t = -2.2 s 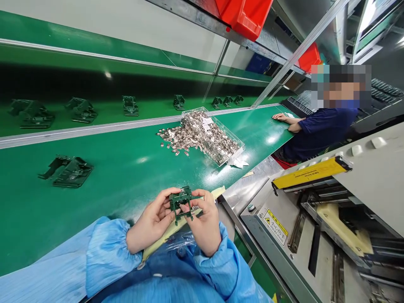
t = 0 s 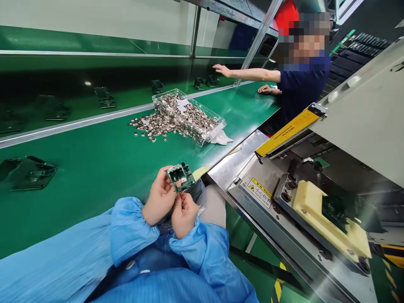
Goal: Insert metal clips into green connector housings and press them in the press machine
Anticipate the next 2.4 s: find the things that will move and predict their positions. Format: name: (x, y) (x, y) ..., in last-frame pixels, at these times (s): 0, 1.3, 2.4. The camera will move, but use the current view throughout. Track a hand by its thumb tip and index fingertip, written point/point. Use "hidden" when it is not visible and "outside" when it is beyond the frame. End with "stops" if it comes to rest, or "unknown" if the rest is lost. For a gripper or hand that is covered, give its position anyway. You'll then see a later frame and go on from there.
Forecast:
green connector housing: (181, 177) (158, 192) outside
left hand: (185, 181)/(177, 171) (154, 197)/(153, 182) (347, 256)/(354, 211)
right hand: (177, 195)/(174, 200) (159, 194)/(157, 195) outside

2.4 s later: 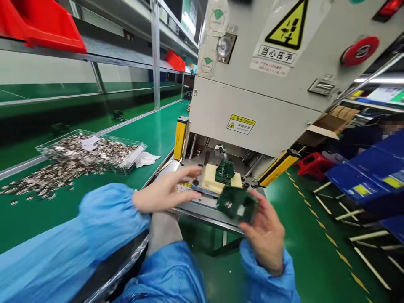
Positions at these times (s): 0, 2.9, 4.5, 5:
left hand: (201, 198)/(206, 170) (6, 138)/outside outside (4, 258)/outside

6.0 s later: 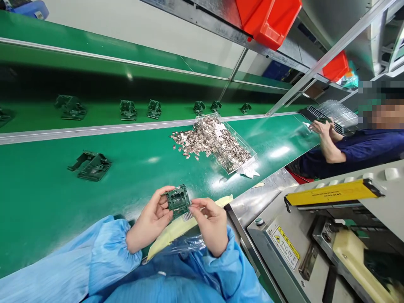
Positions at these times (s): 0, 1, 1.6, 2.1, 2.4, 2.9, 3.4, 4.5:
green connector housing: (178, 199) (179, 211) (187, 244) (206, 208) (211, 203) (212, 207) (216, 211) (193, 224)
left hand: (177, 210)/(174, 189) (175, 213)/(177, 200) (185, 244)/(188, 228) (210, 217)/(206, 200) (217, 215)/(208, 199) (220, 218)/(212, 203) (218, 212)/(214, 198) (186, 227)/(190, 213)
right hand: (194, 207)/(192, 203) (183, 213)/(193, 205) (195, 246)/(202, 241) (204, 220)/(204, 223) (207, 219)/(202, 226) (207, 220)/(200, 223) (199, 223)/(196, 226) (192, 224)/(193, 230)

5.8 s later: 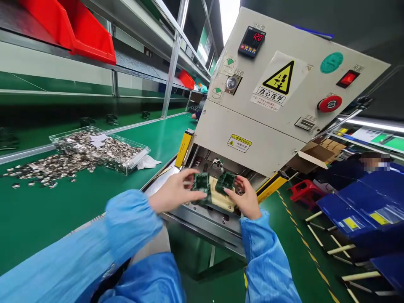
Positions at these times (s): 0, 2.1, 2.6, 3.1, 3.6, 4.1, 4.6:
green connector housing: hidden hidden outside outside (0, 233) (15, 241) (15, 246)
left hand: (207, 198)/(201, 176) (48, 135)/(28, 125) outside outside (9, 241)/outside (8, 250)/(4, 234) (13, 253)/(9, 241)

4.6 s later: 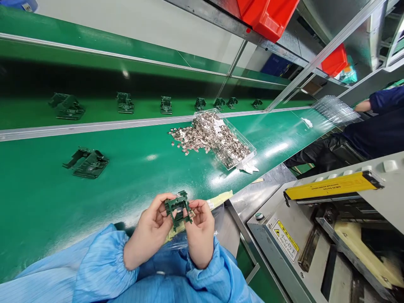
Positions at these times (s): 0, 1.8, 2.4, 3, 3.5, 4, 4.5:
green connector housing: (179, 210) (210, 213) (202, 201) (205, 210) (208, 215) (222, 237) outside
left hand: (176, 212)/(175, 200) (209, 217)/(206, 204) (203, 205)/(199, 192) (203, 214)/(201, 199) (204, 221)/(204, 205) (221, 241)/(223, 222) outside/(304, 290)

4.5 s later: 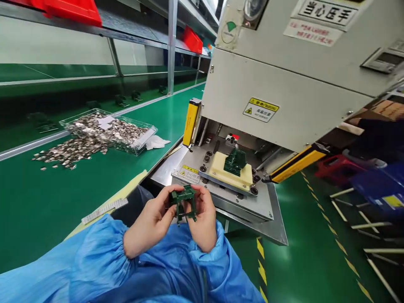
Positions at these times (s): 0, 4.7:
left hand: (178, 207)/(184, 190) outside

